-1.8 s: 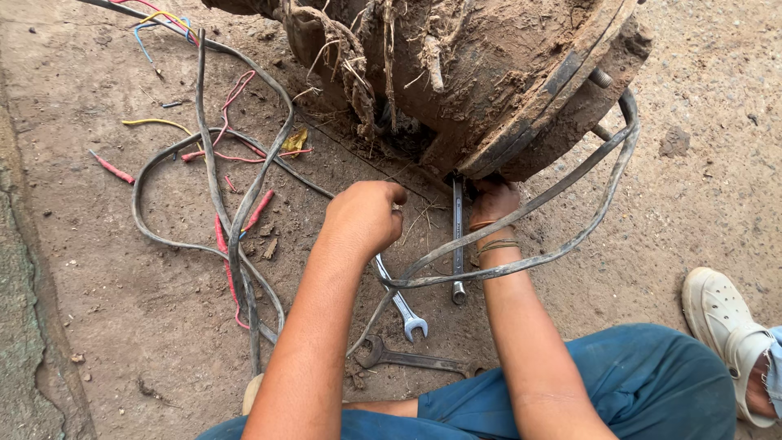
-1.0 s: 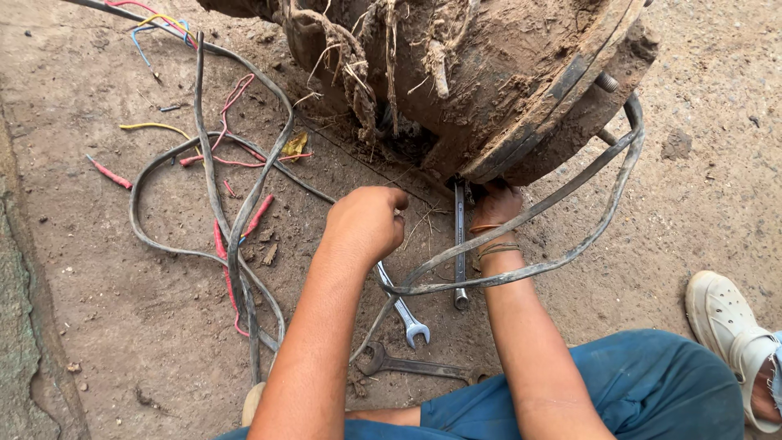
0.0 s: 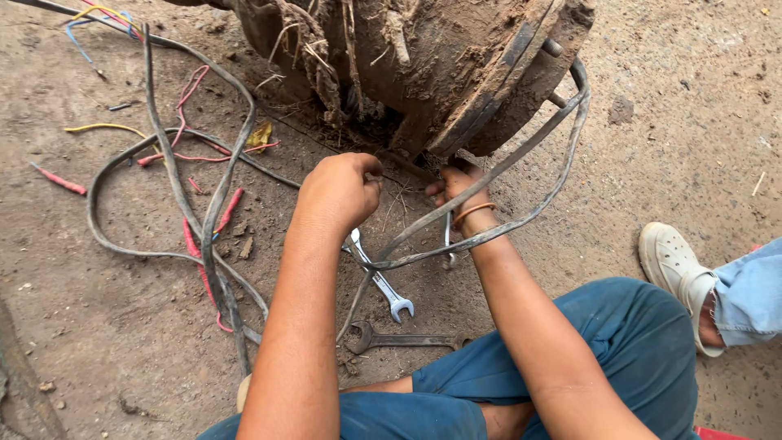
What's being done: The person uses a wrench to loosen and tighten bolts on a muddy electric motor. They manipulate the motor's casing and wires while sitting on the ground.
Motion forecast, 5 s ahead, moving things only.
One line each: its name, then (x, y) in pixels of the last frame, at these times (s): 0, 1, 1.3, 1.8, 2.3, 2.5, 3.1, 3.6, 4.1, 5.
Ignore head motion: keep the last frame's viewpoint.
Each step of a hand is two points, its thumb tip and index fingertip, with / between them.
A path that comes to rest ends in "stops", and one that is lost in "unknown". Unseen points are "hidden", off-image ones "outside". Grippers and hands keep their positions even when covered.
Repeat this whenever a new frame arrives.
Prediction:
silver ring wrench: (448, 220) (446, 229) (422, 229) stops
left hand: (376, 186)/(378, 171) (375, 183)/(375, 164) (371, 184)/(374, 170) (364, 190)/(367, 173) (366, 191)/(376, 176) (370, 189)/(378, 175) (372, 192)/(377, 179) (367, 198)/(373, 183) (368, 199)/(372, 183) (364, 204)/(371, 186)
right hand: (446, 167)/(447, 162) (446, 196)/(462, 183) (465, 154)/(460, 157) (456, 153)/(454, 149) (458, 152)/(456, 146) (455, 155)/(452, 148) (452, 157)/(447, 149) (450, 151)/(447, 144) (461, 151)/(449, 142) (453, 155)/(453, 150)

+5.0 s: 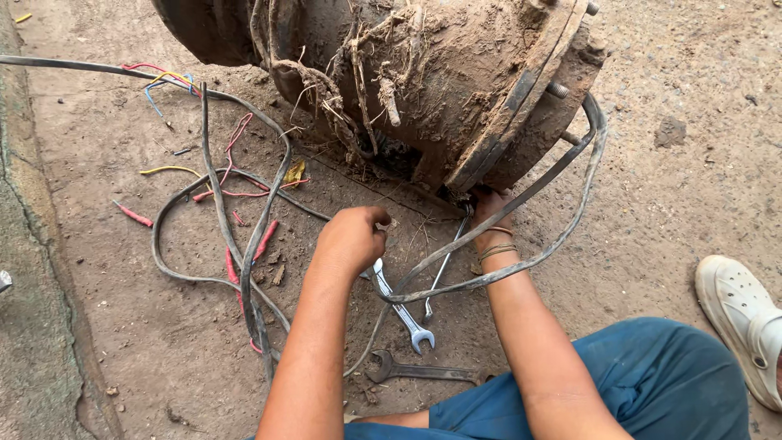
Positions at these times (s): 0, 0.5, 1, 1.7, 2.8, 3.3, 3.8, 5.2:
silver ring wrench: (447, 258) (447, 258) (447, 258) (475, 250) (445, 238) (473, 242) (495, 240) hidden
grey flat power cable: (518, 266) (518, 266) (518, 266) (518, 266) (518, 266) (518, 266) (518, 266) (475, 189)
left hand: (376, 239)/(385, 220) (376, 239)/(384, 224) (370, 239)/(384, 223) (374, 235)/(385, 216) (376, 228)/(383, 213) (376, 228)/(384, 212) (378, 224)/(384, 208) (425, 236)/(405, 222)
right hand: (480, 183)/(481, 178) (478, 181)/(478, 177) (476, 189)/(472, 190) (472, 222)/(473, 226) (447, 216)/(463, 208) (473, 211)/(467, 214) (481, 197)/(477, 207) (432, 227)/(417, 219)

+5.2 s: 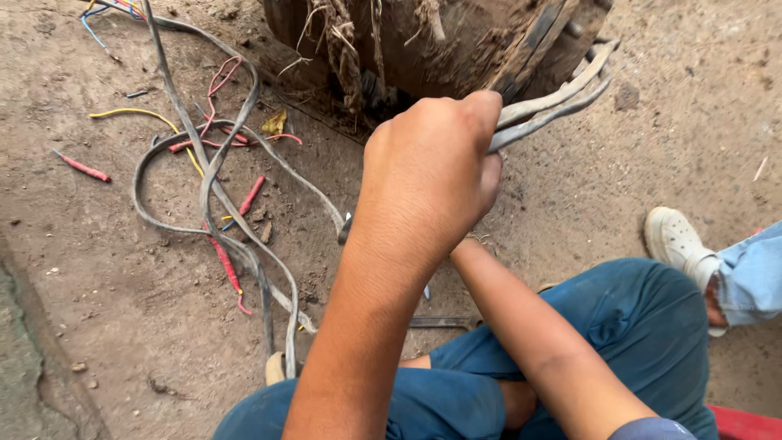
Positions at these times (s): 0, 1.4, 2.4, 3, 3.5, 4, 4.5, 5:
silver ring wrench: hidden hidden hidden (467, 217) (430, 237) (459, 209) stops
grey flat power cable: (507, 126) (494, 144) (489, 146) (494, 136) (478, 145) (479, 154) (470, 157) (466, 159)
left hand: (494, 155)/(476, 141) (486, 167)/(473, 148) (475, 175)/(465, 158) (478, 165)/(468, 150) (472, 172)/(466, 147) (480, 175)/(480, 148) (474, 171)/(480, 131) (481, 167)/(481, 134)
right hand: (441, 176)/(423, 170) (419, 191)/(432, 180) (421, 185)/(438, 173) (449, 154)/(448, 151) (441, 198)/(447, 200) (478, 140)/(466, 144) (479, 140)/(469, 138) (472, 142)/(463, 143)

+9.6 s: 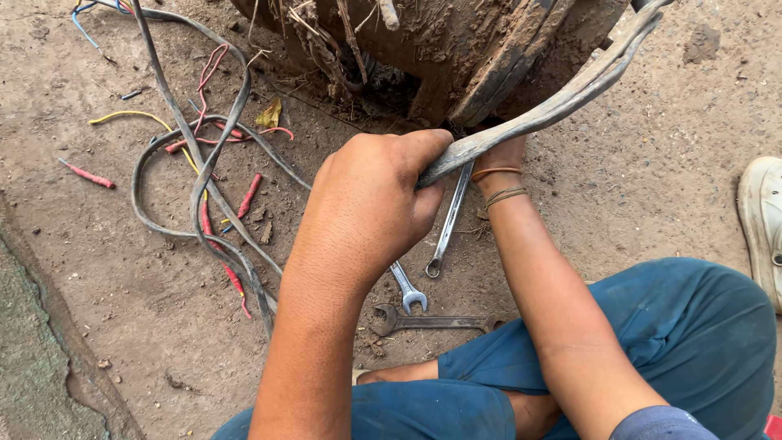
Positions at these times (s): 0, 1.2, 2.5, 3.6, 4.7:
grey flat power cable: (457, 154) (443, 162) (404, 141) stops
muddy electric motor: (422, 34) (422, 34) outside outside outside
left hand: (440, 184)/(447, 136) (435, 188)/(443, 143) outside outside outside
right hand: (510, 112)/(495, 107) (502, 119)/(492, 123) outside outside outside

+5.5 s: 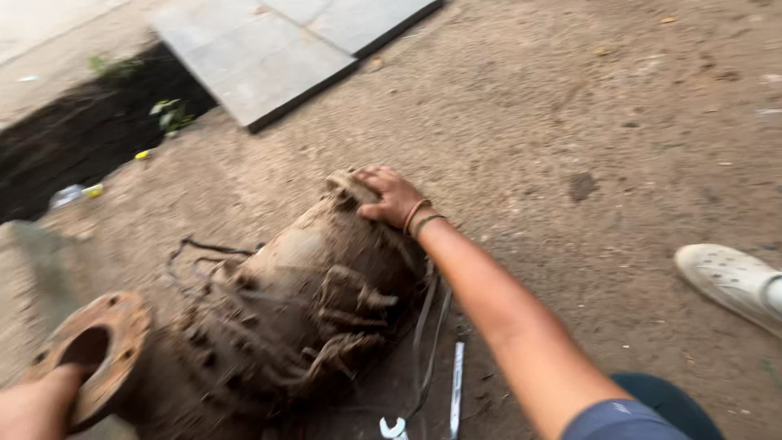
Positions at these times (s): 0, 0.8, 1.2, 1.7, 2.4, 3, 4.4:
silver ring wrench: (457, 385) (450, 370) (425, 366) (485, 375) (574, 332) (521, 304) (502, 299)
grey flat power cable: (424, 336) (368, 316) (357, 379) (282, 350) (434, 335) stops
muddy electric motor: (275, 306) (269, 322) stops
left hand: (262, 368)/(233, 368) (402, 350)/(386, 338) (407, 437)/(363, 392) (290, 430)/(278, 398) (480, 350)/(472, 338) (375, 318)/(368, 320) (396, 303)/(396, 304)
right hand: (352, 209)/(353, 173) (430, 356)/(445, 343) (409, 361)/(412, 355) (439, 349)/(453, 345) (518, 299)/(512, 300) (512, 309)/(507, 309) (503, 303)/(498, 306)

